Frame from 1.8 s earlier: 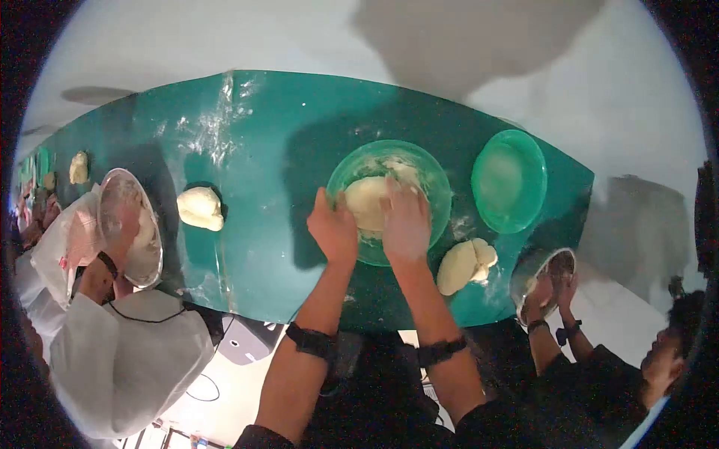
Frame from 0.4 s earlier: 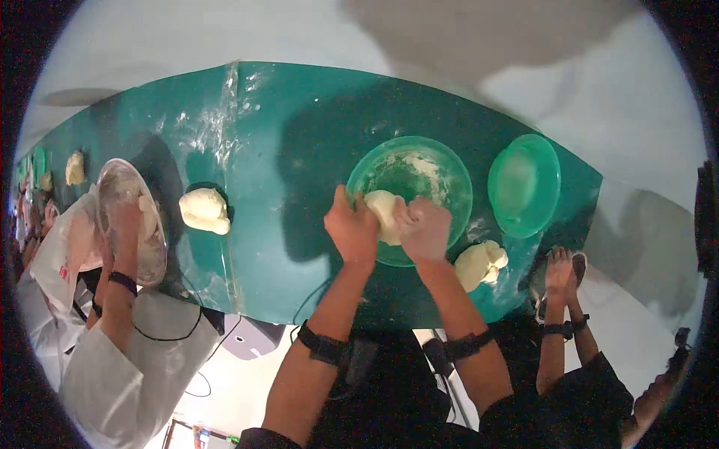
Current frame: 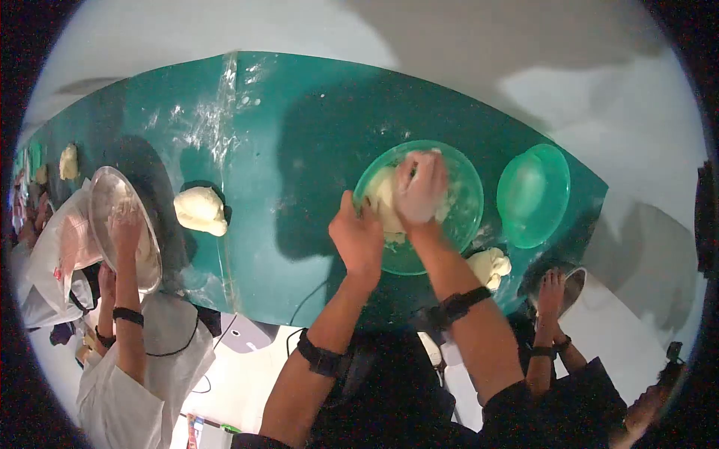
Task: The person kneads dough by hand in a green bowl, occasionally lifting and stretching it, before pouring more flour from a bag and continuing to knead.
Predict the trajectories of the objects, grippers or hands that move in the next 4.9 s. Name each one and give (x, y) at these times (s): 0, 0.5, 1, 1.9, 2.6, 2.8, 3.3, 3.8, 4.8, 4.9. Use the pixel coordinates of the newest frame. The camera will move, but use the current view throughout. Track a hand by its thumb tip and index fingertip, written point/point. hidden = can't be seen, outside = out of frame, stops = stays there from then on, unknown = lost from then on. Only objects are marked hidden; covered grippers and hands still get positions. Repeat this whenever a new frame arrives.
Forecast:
large ball of dough: (392, 199) (396, 218) (418, 223) (435, 246) (421, 271) (430, 275) (450, 287) (426, 307) (417, 236) (413, 233)
green mixing bowl with flour residue: (418, 208) (421, 208) (422, 213) (420, 234) stops
left hand: (365, 202)/(360, 207) (370, 202)/(364, 198) (378, 184)/(376, 173) (443, 267)/(423, 221) (410, 285)/(402, 266) (407, 290)/(400, 271) (400, 270)/(394, 254) (404, 285)/(410, 259) (399, 257)/(388, 221) (379, 244)/(360, 216)
right hand: (405, 160)/(411, 161) (398, 226)/(403, 201) (421, 228)/(432, 201) (455, 249)/(450, 223) (480, 205)/(466, 213) (508, 221)/(495, 229) (563, 278)/(551, 289) (463, 314)/(465, 262) (425, 219)/(430, 202) (419, 224)/(424, 209)

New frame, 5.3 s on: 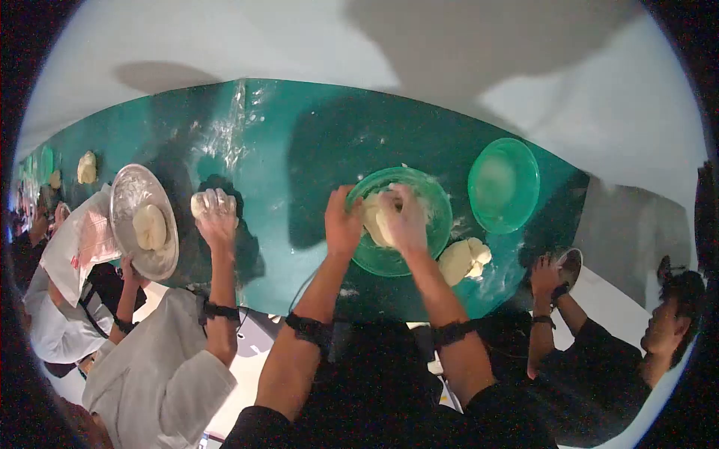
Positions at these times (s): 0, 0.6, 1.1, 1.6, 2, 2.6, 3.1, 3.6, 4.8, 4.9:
large ball of dough: (381, 219) (381, 201) (390, 218) (383, 208) (386, 239) (389, 207) (364, 217) (360, 217) (347, 209) (347, 208)
green mixing bowl with flour residue: (398, 221) (403, 213) (403, 213) (403, 211) (403, 213) (403, 211) (368, 215) (355, 212) stops
left hand: (359, 201)/(354, 193) (361, 196)/(353, 191) (360, 194)/(354, 193) (359, 198)/(351, 192) (359, 193)/(349, 194) (360, 198)/(351, 197) (332, 186)/(319, 173) (370, 205)/(367, 187) (382, 198)/(378, 192) (381, 198)/(377, 191)
right hand: (385, 193)/(389, 193) (380, 183)/(385, 177) (378, 209)/(390, 204) (374, 180)/(381, 175) (388, 241)/(395, 233) (370, 183)/(377, 180) (405, 187)/(416, 174) (397, 195)/(407, 181) (389, 191)/(402, 186) (389, 190)/(400, 183)

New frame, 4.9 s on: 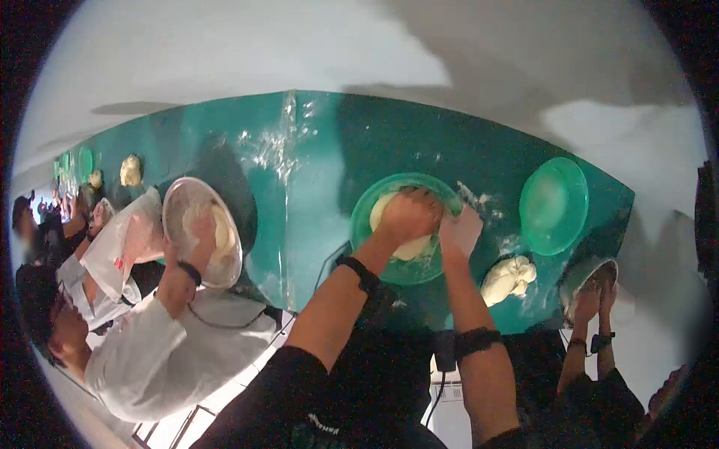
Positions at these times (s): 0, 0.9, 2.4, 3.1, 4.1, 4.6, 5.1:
left hand: (435, 217)/(432, 209) (436, 237)/(429, 225) (370, 268)/(373, 258) (430, 223)/(432, 208) (423, 249)/(425, 225) (438, 215)/(433, 206) (390, 254)/(397, 234)
right hand: (443, 209)/(454, 201) (448, 208)/(454, 203) (417, 272)/(425, 244) (447, 214)/(456, 202) (451, 216)/(461, 206) (455, 219)/(466, 211) (510, 276)/(530, 268)

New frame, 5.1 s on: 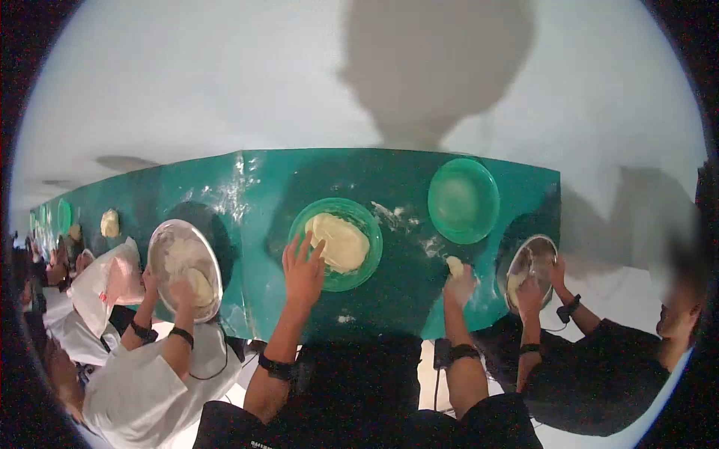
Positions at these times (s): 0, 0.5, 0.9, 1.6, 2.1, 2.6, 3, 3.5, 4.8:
large ball of dough: (338, 241) (338, 241) (337, 242) (332, 261) (340, 244) (350, 242) (349, 240) (351, 234) (351, 240)
green mixing bowl with flour residue: (335, 245) (335, 245) (332, 244) (334, 245) (341, 238) stops
small piece of dough: (455, 268) (348, 246) hidden hidden hidden hidden hidden hidden hidden
left hand: (321, 260)/(323, 243) (298, 273)/(300, 263) (322, 262)/(317, 242) (347, 280)/(353, 264) (302, 238)/(294, 226) (312, 230)/(307, 226) (308, 227)/(307, 228) (310, 231)/(304, 229) (311, 230)/(303, 219)
right hand: (447, 275)/(464, 264) (349, 274)/(342, 251) (359, 243)/(363, 229) (365, 229)/(373, 216) (350, 248)/(339, 216) (356, 255)/(348, 230) (325, 251)/(336, 230) (330, 235)/(339, 215) (337, 254)/(343, 247)

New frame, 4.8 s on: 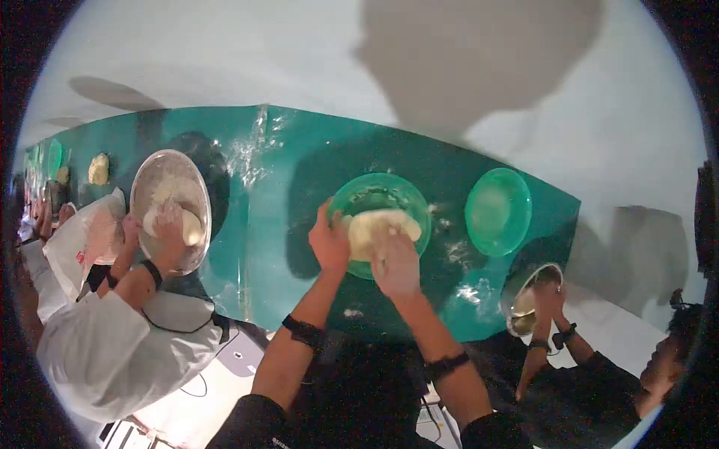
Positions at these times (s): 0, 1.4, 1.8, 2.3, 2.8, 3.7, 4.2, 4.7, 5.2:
large ball of dough: (381, 232) (396, 232) (383, 244) (386, 229) (383, 222) stops
right hand: (370, 248)/(377, 241) (412, 214)/(403, 197) (383, 244)/(396, 224) (354, 231)/(361, 222) (360, 223)/(367, 220) (355, 202)/(365, 205) (484, 202)/(494, 189) (493, 208)/(488, 203) (374, 271)/(373, 240)

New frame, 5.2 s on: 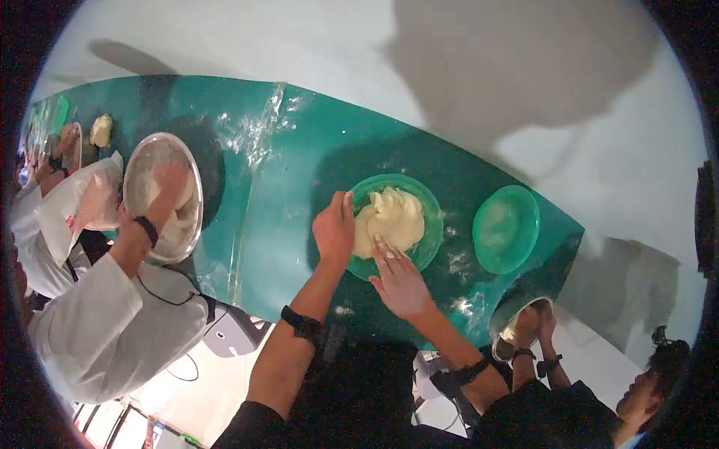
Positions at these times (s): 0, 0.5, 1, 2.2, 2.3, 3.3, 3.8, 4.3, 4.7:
large ball of dough: (389, 222) (388, 222) (385, 224) (385, 240) (385, 239) (390, 245) (390, 253) (396, 233) (389, 238)
left hand: (348, 196)/(345, 202) (348, 196)/(344, 203) (351, 196)/(345, 205) (370, 192)/(357, 202) (370, 193)/(358, 202) (372, 194)/(358, 203) (372, 192)/(353, 210) (375, 196)/(354, 208) (371, 200)/(348, 214)
right hand: (374, 274)/(378, 242) (375, 266)/(372, 239) (382, 248)/(388, 218) (393, 238)/(396, 210) (393, 235)/(395, 207) (387, 226)/(394, 214) (361, 242)/(374, 224) (374, 210)/(377, 202) (406, 234)/(418, 221)

